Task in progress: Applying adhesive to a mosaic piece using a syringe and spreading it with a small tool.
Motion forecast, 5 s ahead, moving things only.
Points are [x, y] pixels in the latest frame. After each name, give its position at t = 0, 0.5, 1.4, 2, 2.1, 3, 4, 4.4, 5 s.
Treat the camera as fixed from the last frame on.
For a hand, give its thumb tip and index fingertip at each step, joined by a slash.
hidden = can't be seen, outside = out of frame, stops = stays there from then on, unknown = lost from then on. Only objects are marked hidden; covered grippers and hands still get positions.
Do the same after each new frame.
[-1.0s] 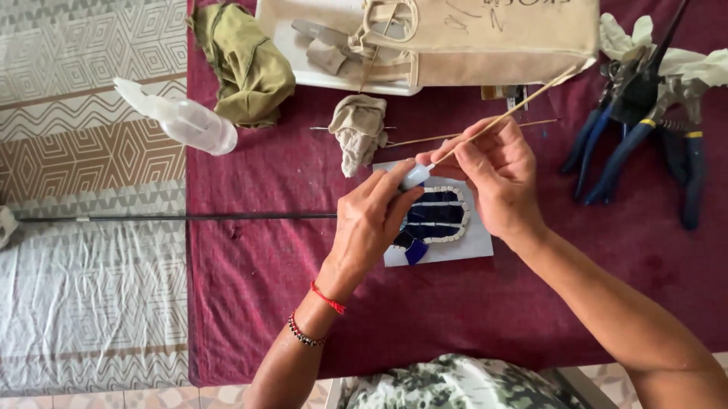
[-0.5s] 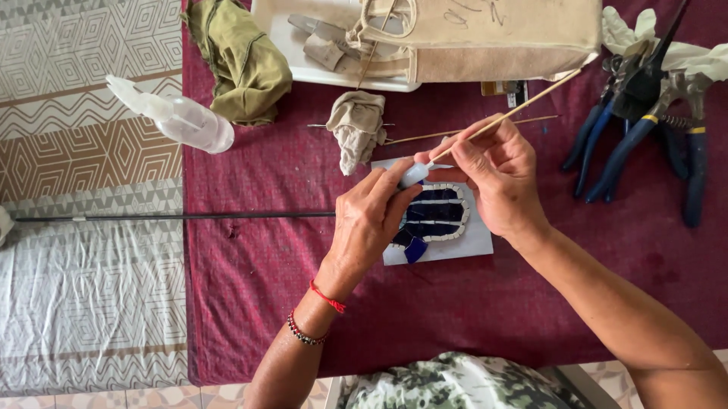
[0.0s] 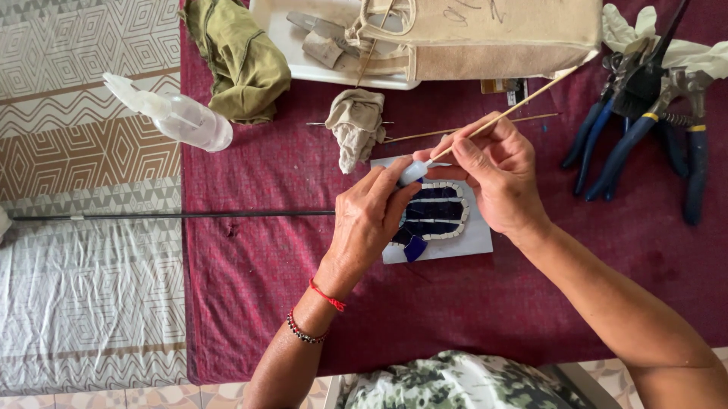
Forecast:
clear plastic syringe: [409, 174] [412, 177] [398, 168] [385, 132] [385, 132] [381, 144] [366, 131] [368, 127] [425, 147]
long wooden skewer: [504, 114] [501, 114] [577, 70] [448, 139] [446, 139] [432, 142] [442, 139] [467, 126] [568, 99]
left hand: [416, 184]/[412, 157] [417, 188]/[411, 163] [401, 181]/[397, 166] [399, 146]/[399, 127] [403, 148]/[399, 129] [395, 151]/[393, 127] [374, 146]/[368, 114] [369, 148]/[370, 115] [409, 162]/[421, 135]
right hand: [461, 138]/[458, 139] [455, 143]/[455, 150] [495, 100]/[499, 95] [398, 177]/[428, 182] [406, 173]/[428, 182] [403, 177]/[424, 188] [414, 173]/[417, 179] [444, 148]/[417, 159] [541, 98]/[510, 112]

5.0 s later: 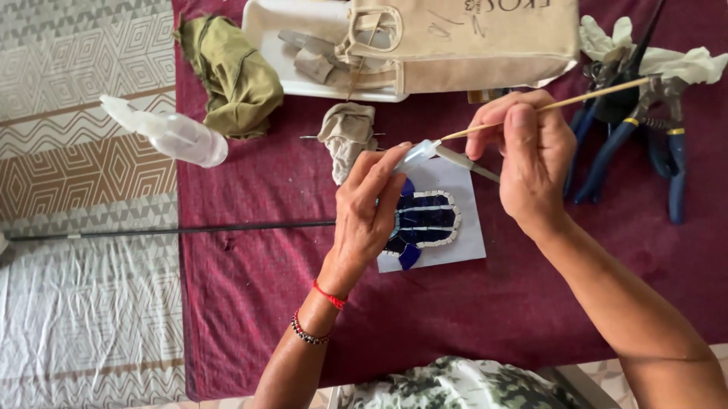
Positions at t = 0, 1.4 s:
clear plastic syringe: [412, 158] [396, 168]
long wooden skewer: [544, 109] [509, 106]
left hand: [398, 172]/[408, 147] [378, 175]/[405, 158]
right hand: [517, 109]/[491, 123] [486, 106]/[468, 127]

